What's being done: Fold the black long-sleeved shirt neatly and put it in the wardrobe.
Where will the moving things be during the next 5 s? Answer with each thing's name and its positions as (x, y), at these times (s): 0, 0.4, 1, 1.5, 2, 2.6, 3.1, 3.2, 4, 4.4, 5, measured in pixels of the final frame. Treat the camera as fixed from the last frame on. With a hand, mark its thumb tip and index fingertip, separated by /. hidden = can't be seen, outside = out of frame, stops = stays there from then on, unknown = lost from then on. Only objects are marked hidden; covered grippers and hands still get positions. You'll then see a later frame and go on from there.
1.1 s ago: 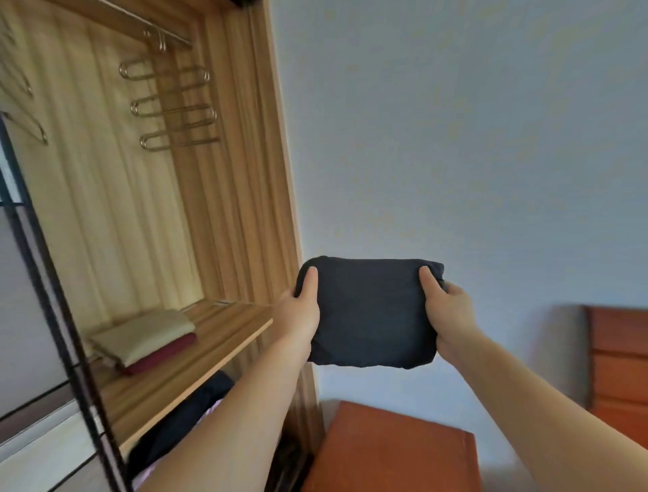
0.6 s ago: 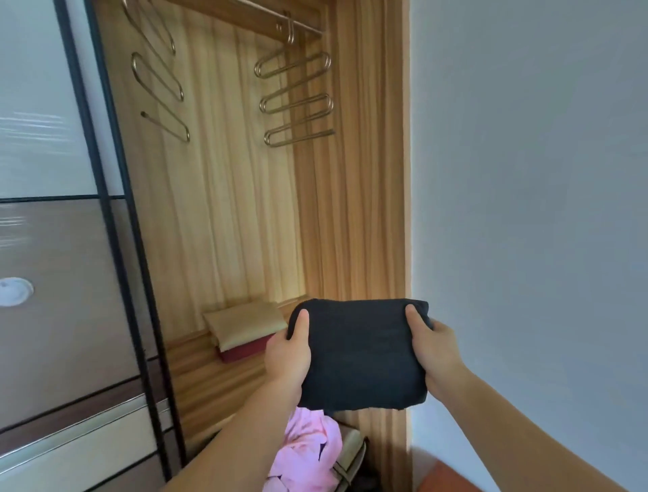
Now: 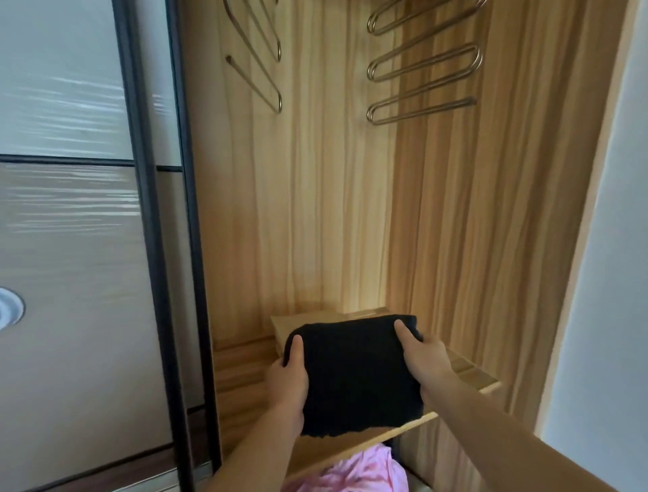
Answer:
folded black long-sleeved shirt: (356, 375) (351, 365) (324, 329) (329, 330) (329, 330) (329, 330) (329, 330) (329, 330) (329, 330) hidden hidden
sliding wardrobe door with white latch: (71, 294) (71, 294) (71, 294) (71, 294) (71, 294) (71, 294) outside outside (65, 314) (230, 291) (351, 275)
left hand: (297, 337)/(300, 353) (307, 338)/(307, 357) (290, 335)/(291, 333) (313, 345)/(304, 328) (300, 395)/(298, 346) (83, 481)/(122, 370) (36, 473)/(114, 382) (53, 460)/(123, 377) (255, 402)/(302, 337) (371, 361)/(405, 318) (445, 325)/(472, 296)
right hand: (396, 319)/(392, 336) (374, 316)/(375, 326) (345, 322)/(344, 321) (353, 333)/(358, 316) (355, 376)/(357, 332) (178, 481)/(219, 404) outside/(160, 427) outside/(164, 425) (241, 433)/(313, 386) (368, 398)/(411, 358) (422, 366)/(462, 356)

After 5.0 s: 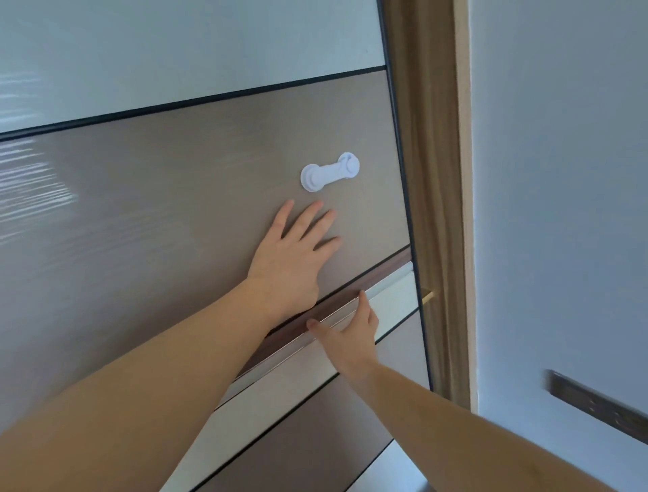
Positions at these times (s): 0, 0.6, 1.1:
sliding wardrobe door with white latch: (213, 243) (271, 218) (242, 234)
left hand: (318, 269)/(342, 227) (369, 238)/(389, 203) (364, 327)/(375, 274)
right hand: (311, 316)/(361, 289) (363, 283)/(398, 266) (376, 334)/(383, 284)

